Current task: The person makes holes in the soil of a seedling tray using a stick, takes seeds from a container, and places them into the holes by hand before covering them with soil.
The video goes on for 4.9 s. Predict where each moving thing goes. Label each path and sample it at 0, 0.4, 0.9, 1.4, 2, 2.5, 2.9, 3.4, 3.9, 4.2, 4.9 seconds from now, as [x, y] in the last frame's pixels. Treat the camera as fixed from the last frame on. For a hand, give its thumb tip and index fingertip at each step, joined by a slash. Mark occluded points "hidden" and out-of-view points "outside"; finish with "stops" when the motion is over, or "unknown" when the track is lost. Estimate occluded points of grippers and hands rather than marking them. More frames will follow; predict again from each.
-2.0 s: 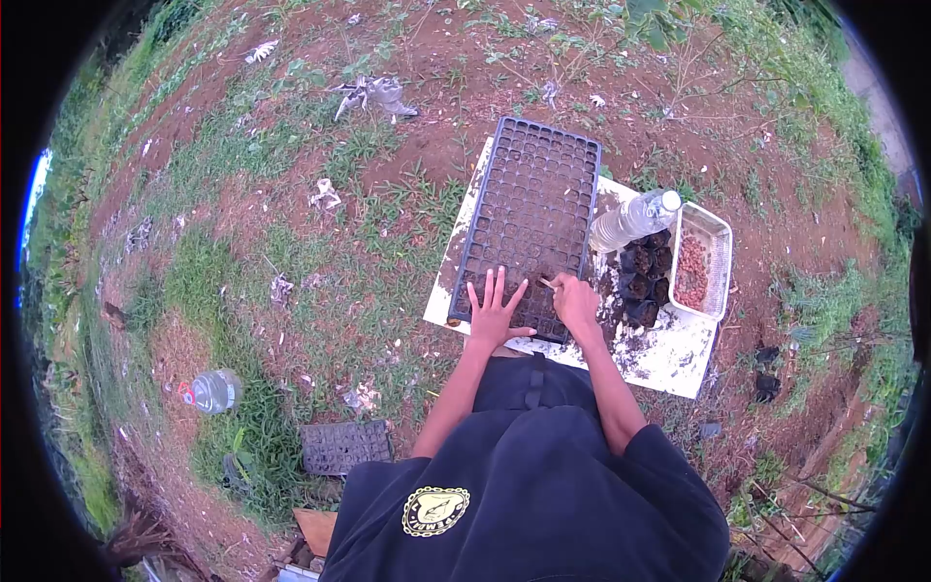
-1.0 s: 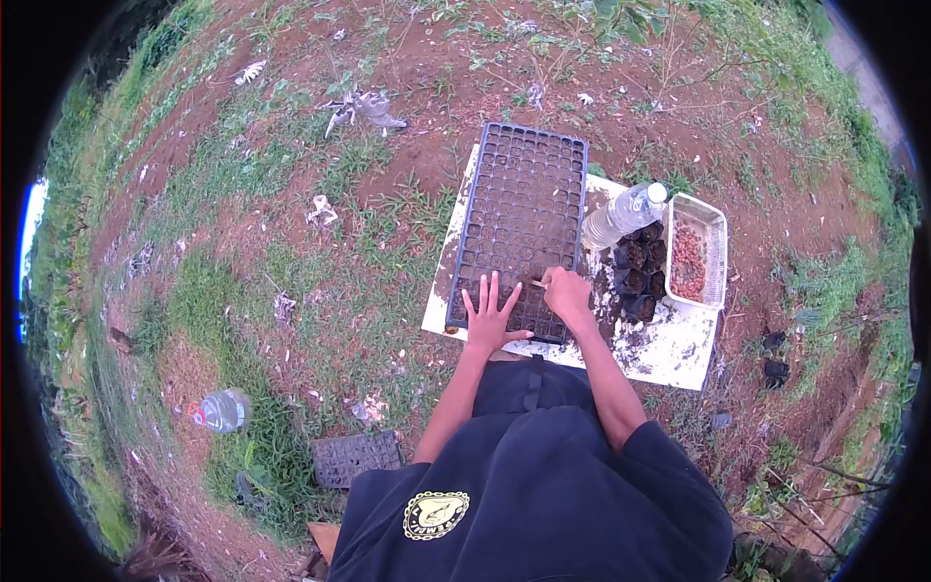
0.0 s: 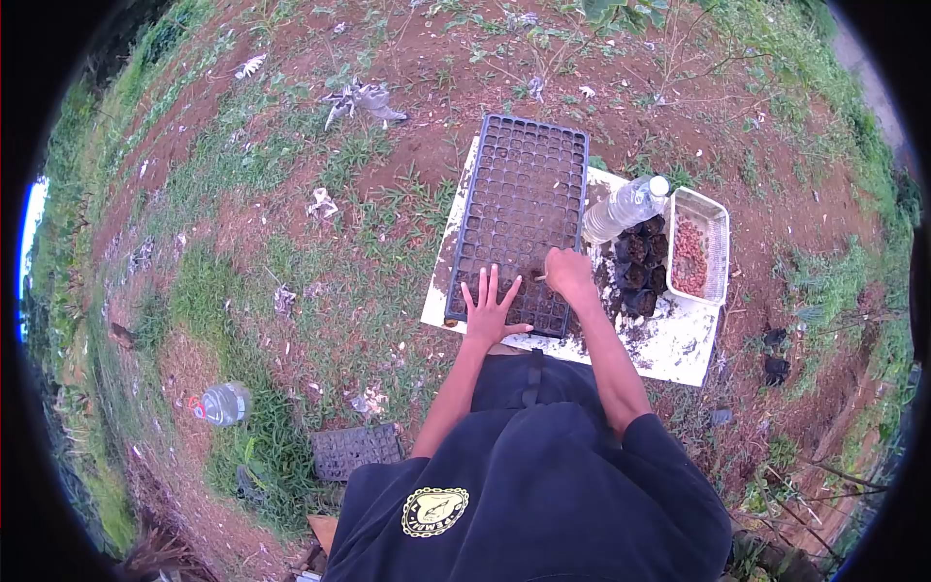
right hand: [552, 269]/[553, 263] [554, 289]/[552, 286] [551, 276]/[551, 275] [552, 290]/[552, 285] [553, 301]/[551, 295] [563, 288]/[560, 285] [553, 270]/[552, 272] [551, 272]/[550, 273] [533, 297]/[536, 294] [546, 289]/[547, 285] [554, 281]/[548, 278]

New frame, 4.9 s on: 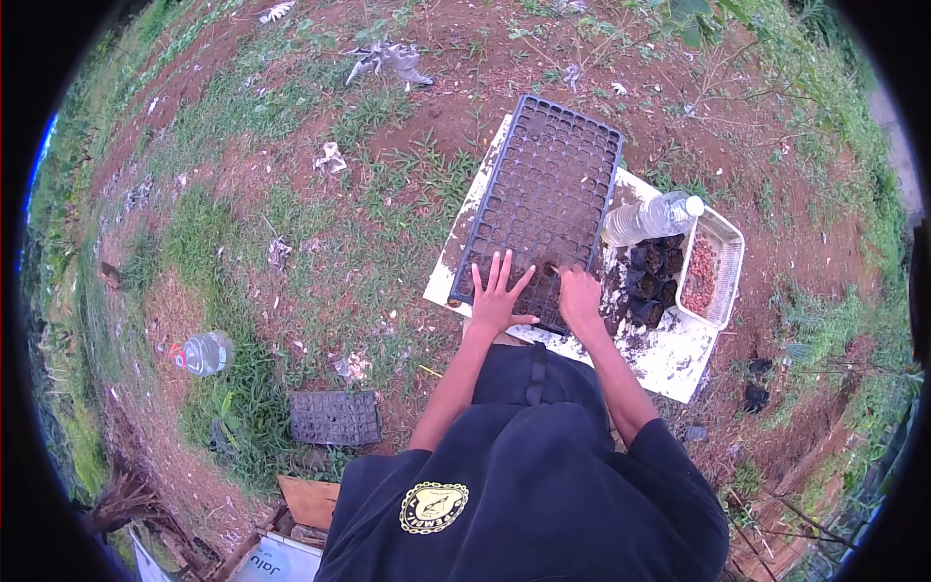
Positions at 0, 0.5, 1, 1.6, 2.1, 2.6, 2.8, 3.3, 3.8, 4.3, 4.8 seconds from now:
thin wooden stick: [556, 269] [556, 271] [556, 270] [555, 273] [565, 276] [554, 274] [560, 272] [555, 272] [554, 274] [554, 268] [586, 283]
right hand: [569, 278]/[562, 273] [569, 266]/[564, 268] [567, 275]/[563, 269] [565, 275]/[563, 273] [575, 273]/[573, 269] [560, 272]/[559, 271] [567, 275]/[566, 273] [566, 272]/[563, 272] [565, 269]/[563, 271] [564, 271]/[562, 272] [592, 289]/[589, 284]

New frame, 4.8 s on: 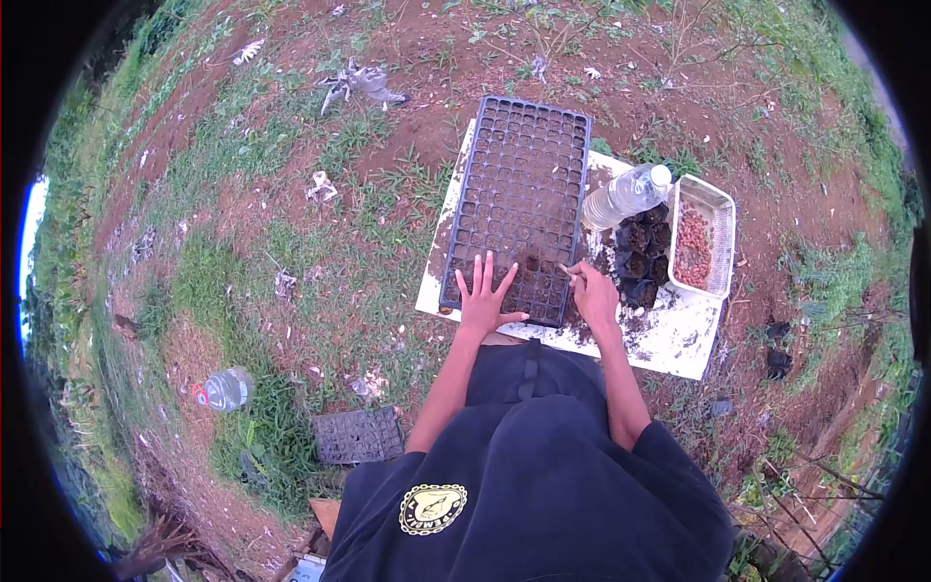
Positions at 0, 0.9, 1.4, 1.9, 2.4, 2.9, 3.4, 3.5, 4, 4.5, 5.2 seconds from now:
thin wooden stick: [569, 272] [583, 298] stops
small reddish seed: hidden hidden hidden hidden hidden hidden [640, 263] [582, 270] [534, 263] [540, 265] hidden
left hand: [526, 319]/[515, 264] [525, 321]/[518, 264] [551, 303]/[555, 264] [550, 302]/[548, 264] [545, 297]/[544, 273] [516, 282]/[507, 288] [505, 278]/[498, 277] [509, 275]/[505, 260] [511, 277]/[508, 252] [495, 271]/[490, 249] [482, 281]/[475, 258]
right hand: [576, 277]/[573, 272] [584, 310]/[589, 310] [672, 281]/[673, 274] [687, 275]/[687, 269] [686, 263]/[689, 261] [681, 263]/[686, 262] [639, 263]/[643, 262] [587, 271]/[590, 268] [535, 265]/[538, 263] stops

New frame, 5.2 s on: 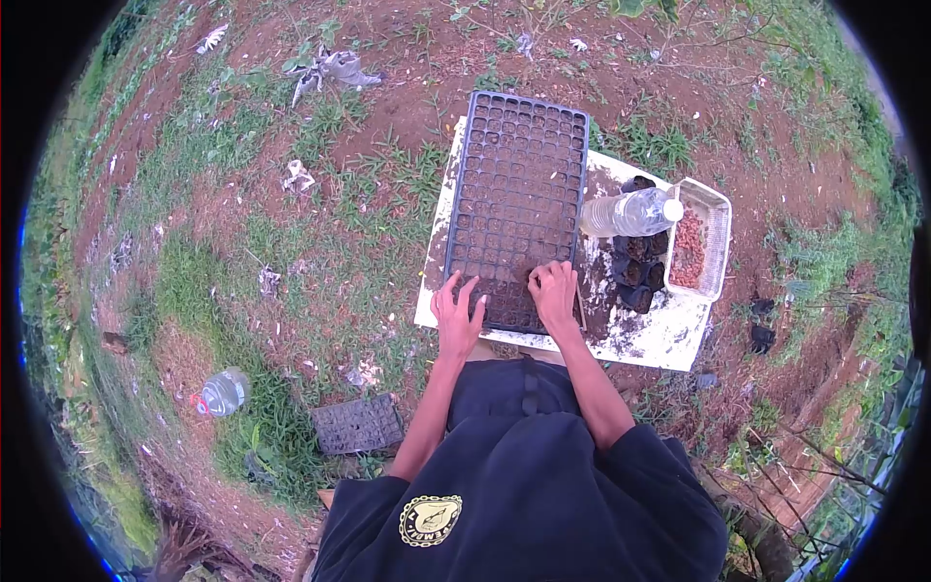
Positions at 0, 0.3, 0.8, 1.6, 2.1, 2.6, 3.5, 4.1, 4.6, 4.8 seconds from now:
left hand: [482, 300]/[474, 278] [475, 306]/[466, 283] [470, 307]/[460, 285] [462, 317]/[450, 295] [460, 318]/[449, 296] [473, 311]/[460, 287] [523, 300]/[516, 268] unknown
right hand: [532, 282]/[536, 278] [532, 280]/[536, 278] [533, 279]/[534, 277] [530, 279]/[533, 277] [532, 278]/[544, 271] [533, 276]/[546, 271] [546, 286]/[553, 258] [544, 284]/[544, 258] [545, 281]/[540, 258] unknown

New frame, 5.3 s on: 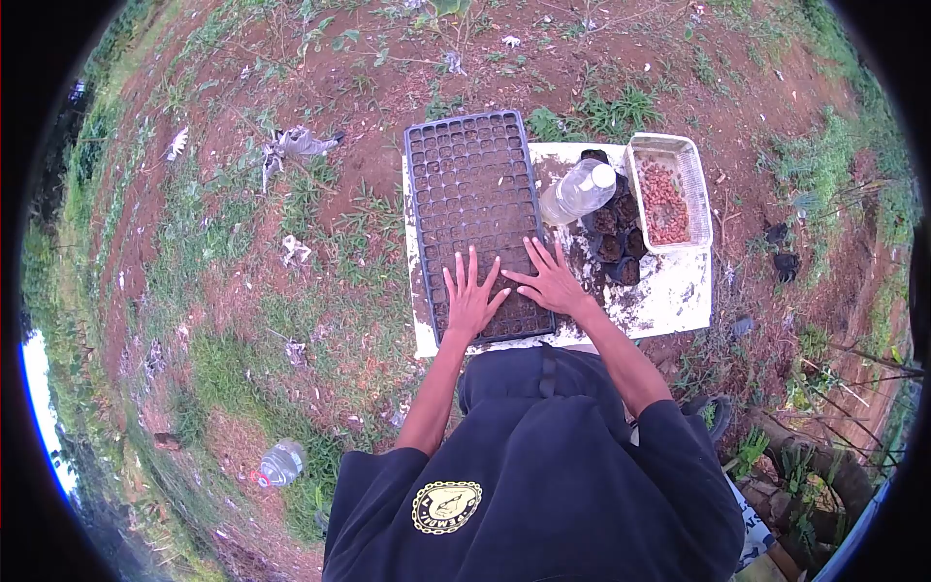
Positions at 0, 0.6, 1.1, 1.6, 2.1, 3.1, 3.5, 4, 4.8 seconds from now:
clear water bottle with white cap: [577, 192] [577, 192] [577, 192] [577, 192] [577, 192] [577, 192] [577, 192] [581, 189] [589, 324]
right hand: [519, 289]/[506, 269] [523, 294]/[518, 268] [513, 312]/[506, 289] [504, 314]/[496, 290] [510, 305]/[507, 281] [528, 291]/[527, 270] [573, 227]/[602, 201] [553, 198]/[603, 179] [580, 339]/[588, 307]

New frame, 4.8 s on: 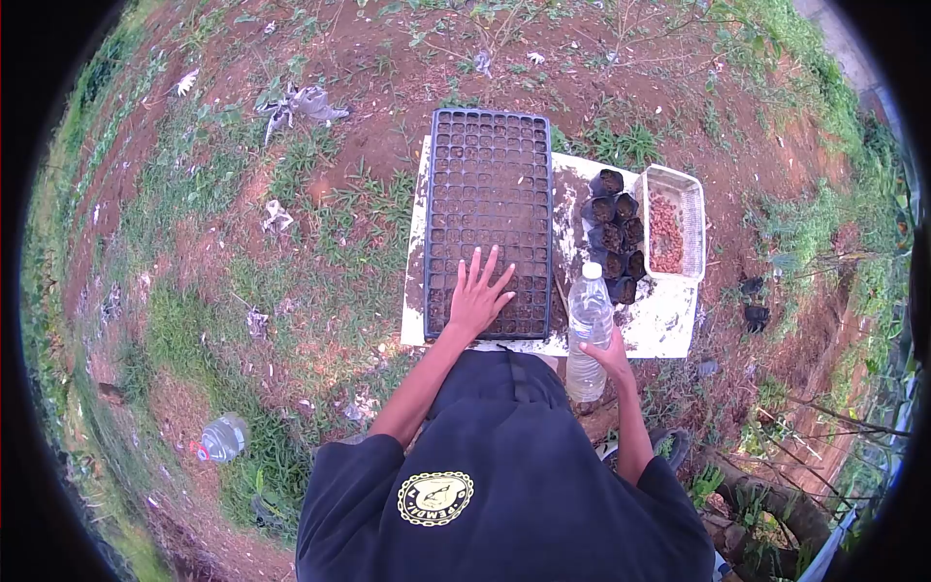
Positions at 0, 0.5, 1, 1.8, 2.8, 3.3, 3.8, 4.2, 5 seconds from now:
clear water bottle with white cap: [589, 332] [587, 339] [582, 335] [562, 341] [570, 331] [566, 332] [593, 307] [596, 233] [597, 232]
left hand: [512, 295]/[514, 265] [522, 305]/[529, 274] [514, 302]/[512, 267] [529, 322]/[523, 303] [532, 320]/[519, 297] [531, 329]/[518, 293] [489, 303]/[478, 279] [484, 335]/[480, 281] unknown
right hand: [578, 346]/[588, 316] [575, 349]/[589, 325] [569, 348]/[583, 318] [550, 351]/[557, 323] [555, 343]/[562, 315] [551, 345]/[558, 314] [572, 328]/[594, 290] [574, 244]/[615, 219] [564, 307]/[570, 300]

